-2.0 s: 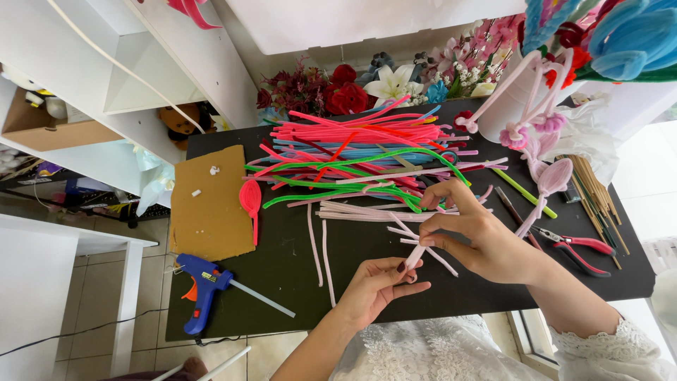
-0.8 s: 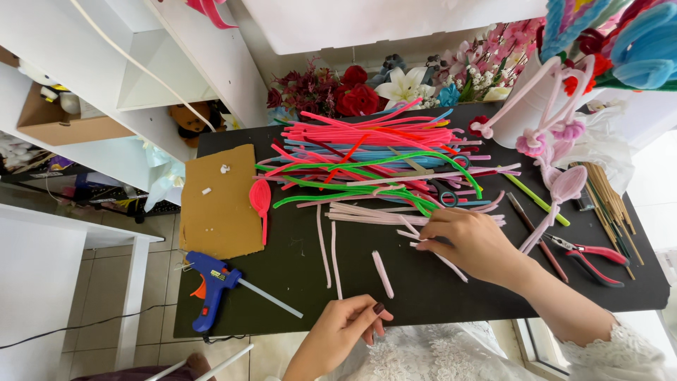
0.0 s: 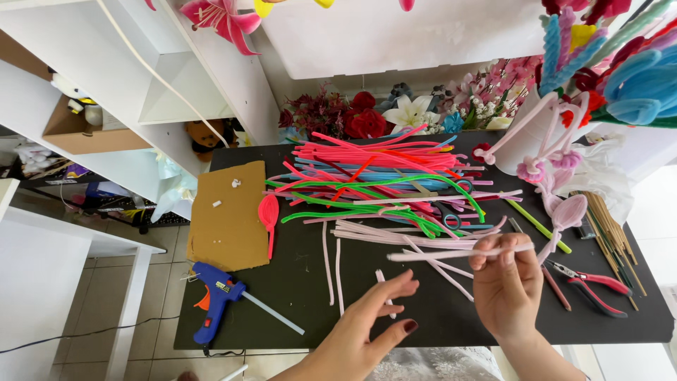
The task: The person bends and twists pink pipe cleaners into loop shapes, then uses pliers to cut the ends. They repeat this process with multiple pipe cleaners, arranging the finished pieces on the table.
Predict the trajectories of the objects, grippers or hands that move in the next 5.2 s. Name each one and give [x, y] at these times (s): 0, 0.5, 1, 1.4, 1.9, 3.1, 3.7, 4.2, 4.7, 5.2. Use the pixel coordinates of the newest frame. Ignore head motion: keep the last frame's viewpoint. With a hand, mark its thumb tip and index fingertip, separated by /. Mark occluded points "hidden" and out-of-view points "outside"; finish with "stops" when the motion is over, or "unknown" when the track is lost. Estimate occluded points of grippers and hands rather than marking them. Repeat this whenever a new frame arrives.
pale pink pipe cleaner: [461, 253] [483, 247] [412, 273] [416, 278] [412, 277] [423, 289] [421, 287] [425, 291] [425, 285] [444, 269]
left hand: [411, 323]/[413, 272] [378, 268]/[380, 262] [405, 257]/[414, 243] [412, 260]/[422, 254] [408, 257]/[418, 246] [420, 276]/[438, 278] [422, 278]/[435, 282] [423, 284]/[437, 282] [424, 299]/[431, 287] [424, 311]/[423, 277]
right hand: [505, 253]/[502, 251] [489, 249]/[487, 254] [415, 265]/[414, 264] [418, 261]/[414, 260] [421, 267]/[415, 260] [421, 265]/[413, 266] [418, 262]/[412, 264] [421, 267]/[422, 279] [423, 270]/[421, 279] [446, 249]/[443, 246]

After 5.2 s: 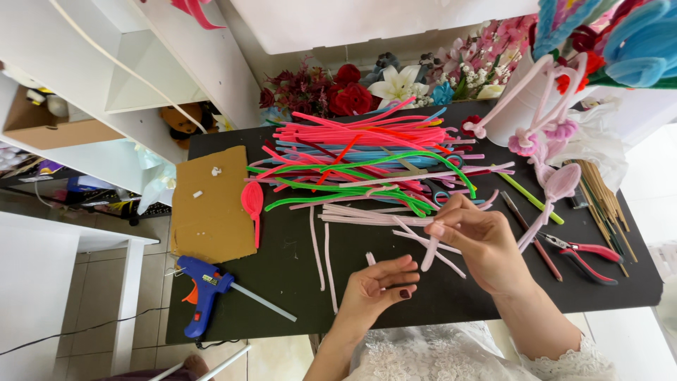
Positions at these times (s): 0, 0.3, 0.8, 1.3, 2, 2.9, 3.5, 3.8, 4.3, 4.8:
pale pink pipe cleaner: [431, 252] [414, 260] [407, 254] [382, 274] [378, 300] stops
pale pink pipe cleaner: [440, 246] [440, 246] [440, 246] [440, 246] [455, 216] [398, 255] [398, 259] [399, 261] [402, 271] [406, 276]
left hand: [412, 294]/[411, 259] [411, 275]/[425, 267] [408, 275]/[413, 273] [334, 290]/[354, 292] [367, 275]/[384, 270] [390, 239]/[400, 225] [394, 242]/[405, 234] [395, 242]/[410, 241] [408, 254]/[419, 252] [403, 270]/[424, 271]
right hand: [432, 230]/[430, 227] [412, 234]/[411, 236] [412, 230]/[409, 231] [378, 259]/[376, 263] [465, 214]/[462, 219] [410, 256]/[403, 246] [411, 262]/[401, 249] [411, 256]/[409, 248] [401, 248]/[396, 248] [406, 250]/[405, 253]

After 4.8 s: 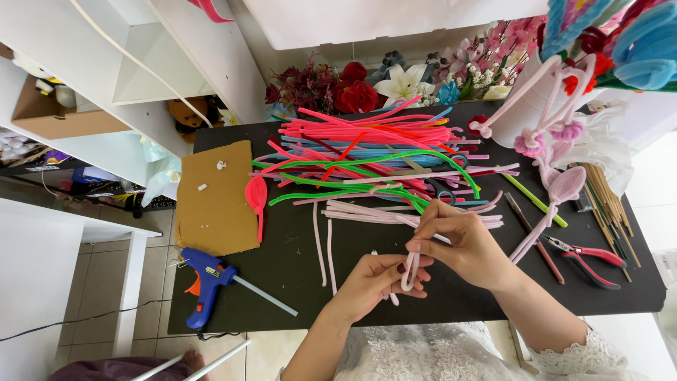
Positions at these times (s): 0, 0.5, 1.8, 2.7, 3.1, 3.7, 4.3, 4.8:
pale pink pipe cleaner: [410, 270] [412, 257] [402, 256] [413, 288] stops
pale pink pipe cleaner: [440, 237] [440, 237] [440, 237] [451, 223] [433, 235] [403, 258] [418, 281] [402, 268]
left hand: [407, 265]/[428, 267] [408, 270]/[422, 262] [396, 296]/[399, 267] [411, 276]/[413, 250] [389, 244]/[392, 226] [398, 243]/[398, 237] [421, 261]/[422, 260] [412, 260]/[405, 246]
right hand: [411, 245]/[409, 248] [411, 242]/[409, 242] [400, 231]/[402, 236] [450, 223]/[447, 219] [446, 228]/[438, 218] [410, 258]/[408, 250] [416, 260]/[409, 250] [402, 242]/[398, 240]

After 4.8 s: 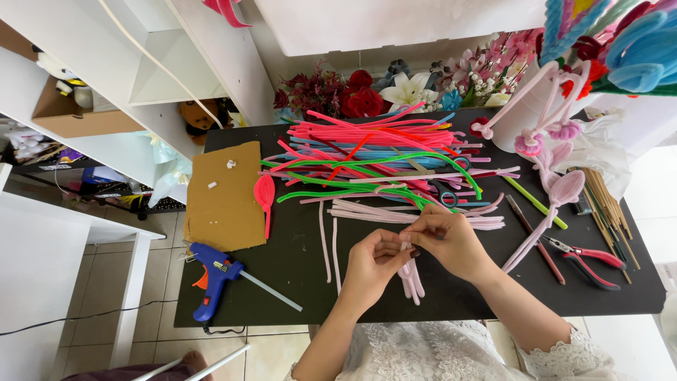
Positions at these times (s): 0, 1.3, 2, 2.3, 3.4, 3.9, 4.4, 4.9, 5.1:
pale pink pipe cleaner: [406, 257] [418, 263] [386, 253] [363, 259] [336, 257] stops
pale pink pipe cleaner: [335, 260] [335, 260] [335, 260] [335, 260] [388, 251] [385, 246] [387, 246] [393, 249] [394, 256]
left hand: [415, 255]/[409, 242] [415, 267]/[432, 271] [384, 283]/[394, 272] [314, 274]/[323, 267] [363, 228]/[365, 212] [380, 229]/[380, 218] [384, 229]/[383, 220] [397, 248]/[379, 215] [387, 241]/[414, 243]
right hand: [406, 237]/[402, 235] [417, 238]/[415, 244] [386, 230]/[386, 234] [356, 236]/[352, 230] [408, 269]/[398, 268] [391, 242]/[391, 234] [391, 243]/[389, 236] [392, 226]/[392, 230] [393, 229]/[391, 231]

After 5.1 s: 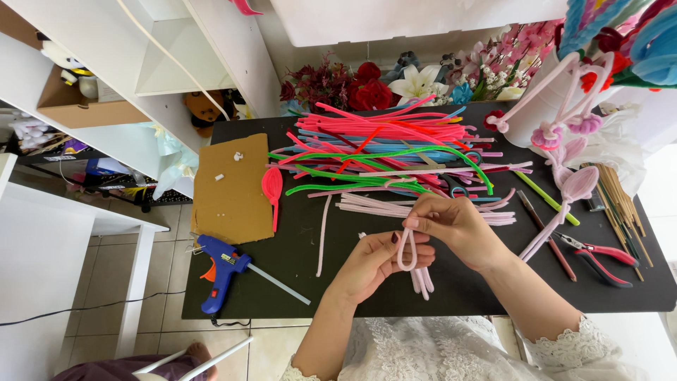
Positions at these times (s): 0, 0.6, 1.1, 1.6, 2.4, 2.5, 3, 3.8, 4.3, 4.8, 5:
pale pink pipe cleaner: [407, 251] [407, 245] [381, 251] [364, 239] stops
pale pink pipe cleaner: [323, 235] [323, 235] [323, 235] [318, 235] [339, 242] [356, 237] [399, 233] [432, 246] stops
left hand: [400, 236]/[426, 239] [403, 260]/[413, 258] [381, 269]/[382, 256] [321, 267]/[312, 257] [320, 287]/[319, 281] [331, 282]/[332, 276] [370, 225]/[360, 211] [428, 230]/[428, 222] [423, 233]/[415, 225] [422, 233]/[437, 234] [424, 235]/[437, 235]
right hand: [406, 224]/[404, 226] [410, 230]/[409, 231] [378, 233]/[380, 236] [347, 239]/[346, 224] [354, 231]/[332, 239] [367, 219]/[346, 217] [430, 232]/[436, 210] [429, 229]/[428, 218] [426, 228]/[424, 221] [427, 227]/[424, 225] [421, 224]/[420, 221]

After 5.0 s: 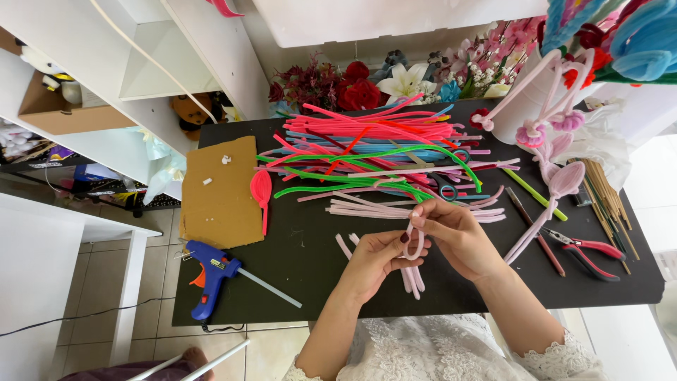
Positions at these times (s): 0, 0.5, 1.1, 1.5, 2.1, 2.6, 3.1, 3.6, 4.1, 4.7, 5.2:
pale pink pipe cleaner: [414, 244] [415, 242] [414, 247] [409, 248] [391, 273] [392, 276] [401, 276] [398, 278] stops
red-handled pliers: [580, 248] [580, 248] [580, 248] [580, 248] [580, 248] [580, 248] [608, 242] [460, 260] [458, 258] [456, 253] [455, 250]
left hand: [411, 236]/[423, 235] [412, 234]/[408, 224] [406, 242]/[401, 234] [413, 251]/[403, 240] [404, 241]/[402, 233] [412, 246]/[418, 241] [421, 246]/[426, 243] [417, 248]/[424, 244] stops
right hand: [407, 225]/[406, 222] [406, 231]/[406, 227] [417, 234]/[413, 237] [414, 242]/[415, 244] [449, 228]/[444, 231] [587, 270]/[601, 230] [592, 265]/[622, 243] [459, 266]/[453, 267] [456, 267]/[454, 258] [450, 261]/[458, 240] [451, 260]/[454, 239]

